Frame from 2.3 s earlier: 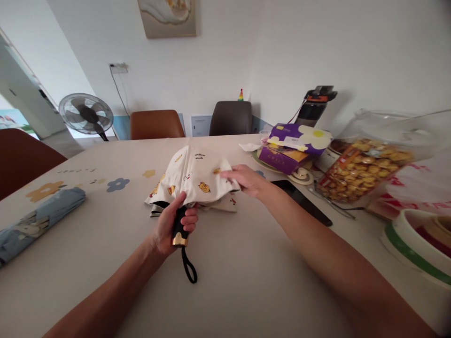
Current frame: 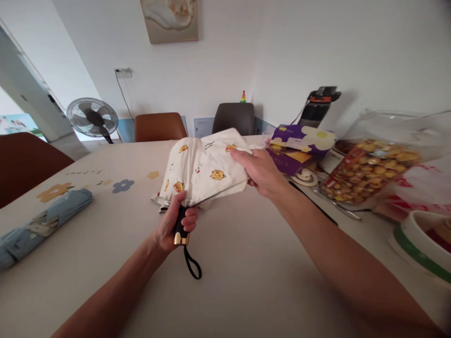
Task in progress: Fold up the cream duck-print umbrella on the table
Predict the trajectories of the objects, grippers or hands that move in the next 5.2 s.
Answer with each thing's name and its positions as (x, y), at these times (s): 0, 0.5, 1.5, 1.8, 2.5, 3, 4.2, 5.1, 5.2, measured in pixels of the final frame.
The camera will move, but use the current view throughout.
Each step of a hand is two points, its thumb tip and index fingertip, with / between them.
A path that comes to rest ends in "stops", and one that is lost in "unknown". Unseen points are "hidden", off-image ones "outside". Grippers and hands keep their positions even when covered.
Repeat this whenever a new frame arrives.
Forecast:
cream duck-print umbrella: (194, 177) (195, 180) (205, 197) (211, 198) (195, 184) (165, 178) (192, 168) (188, 171) (186, 171)
left hand: (186, 193)/(185, 207) (192, 196)/(196, 200) (204, 208)/(207, 222) (204, 210)/(213, 229) (200, 198)/(203, 213) (185, 186)/(197, 189) (187, 187)/(184, 200) (155, 185)/(160, 178) (158, 186)/(161, 178)
right hand: (229, 152)/(237, 165) (239, 166)/(250, 177) (217, 162)/(216, 162) (217, 163)/(216, 163) (216, 163)/(210, 172) (181, 209)/(185, 203) (192, 195)/(202, 205) (190, 204)/(203, 212) (188, 206)/(199, 214)

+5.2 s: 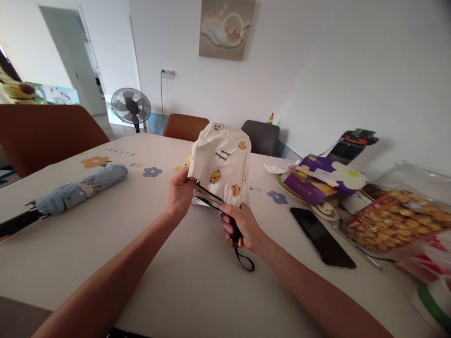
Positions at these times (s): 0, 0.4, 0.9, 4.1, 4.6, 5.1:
cream duck-print umbrella: (223, 174) (215, 176) (213, 176) (281, 201) (301, 206) (275, 209)
left hand: (196, 180)/(200, 174) (203, 177)/(201, 163) (219, 191)/(211, 175) (243, 206)/(239, 210) unknown
right hand: (219, 205)/(226, 215) (215, 211)/(224, 221) (215, 208)/(219, 218) (294, 238)/(288, 249) (283, 246)/(288, 258) (269, 241)/(277, 252)

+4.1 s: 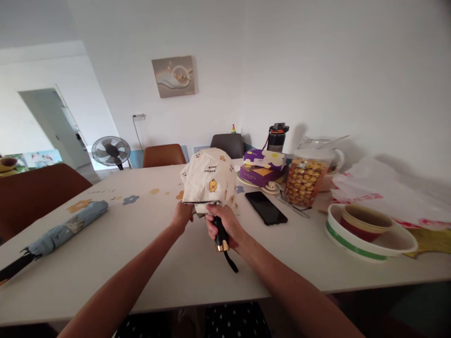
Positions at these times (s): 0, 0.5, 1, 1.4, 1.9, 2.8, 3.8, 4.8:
cream duck-print umbrella: (211, 186) (215, 184) (216, 194) (214, 191) (204, 195) (204, 192) (206, 191) (218, 185)
right hand: (208, 203)/(212, 214) (206, 212)/(213, 219) (208, 216)/(213, 220) (206, 214)/(212, 219) (208, 206)/(215, 216) (210, 206)/(215, 216) (209, 206)/(214, 215) (223, 194)/(229, 207)

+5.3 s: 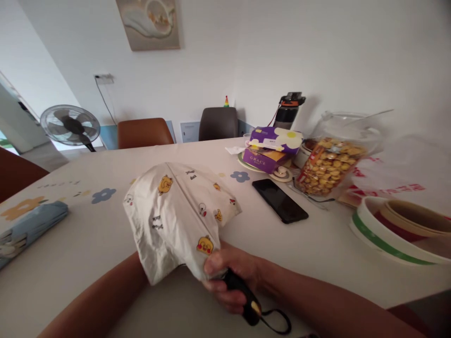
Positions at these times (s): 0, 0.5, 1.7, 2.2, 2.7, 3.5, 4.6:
cream duck-print umbrella: (183, 221) (225, 188) (189, 208) (212, 198) (199, 205) (221, 201) (206, 202)
right hand: (210, 271)/(222, 283) (218, 218)/(226, 236) (199, 257)/(206, 261) (202, 234)/(214, 245) (193, 250)/(200, 251) (204, 233)/(211, 237) (216, 204)/(213, 222)

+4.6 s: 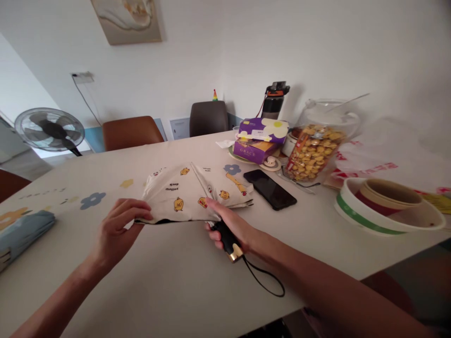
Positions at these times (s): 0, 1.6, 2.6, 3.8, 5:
cream duck-print umbrella: (197, 197) (203, 199) (194, 191) (205, 204) (194, 202)
right hand: (207, 198)/(206, 216) (200, 228)/(209, 231) (188, 230)/(189, 226) (192, 229)/(199, 235) (205, 202)/(203, 226)

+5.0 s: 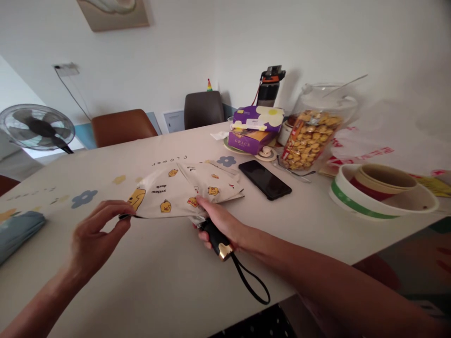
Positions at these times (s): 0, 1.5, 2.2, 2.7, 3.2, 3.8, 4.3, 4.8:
cream duck-print umbrella: (187, 195) (192, 195) (197, 189) (188, 184) (198, 193) (194, 198) (199, 197) (185, 196)
left hand: (129, 217)/(135, 216) (188, 191)/(169, 172) (182, 162)/(197, 163) (175, 160)/(189, 160) (176, 173)/(168, 168) (221, 187)/(230, 189) (179, 168)/(187, 164) (125, 210)/(129, 205)
right hand: (198, 195)/(197, 219) (196, 231)/(197, 230) (195, 223)/(200, 220) (183, 220)/(182, 214) (186, 222)/(192, 226) (184, 227)/(189, 232) (184, 224)/(188, 225) (194, 196)/(190, 219)

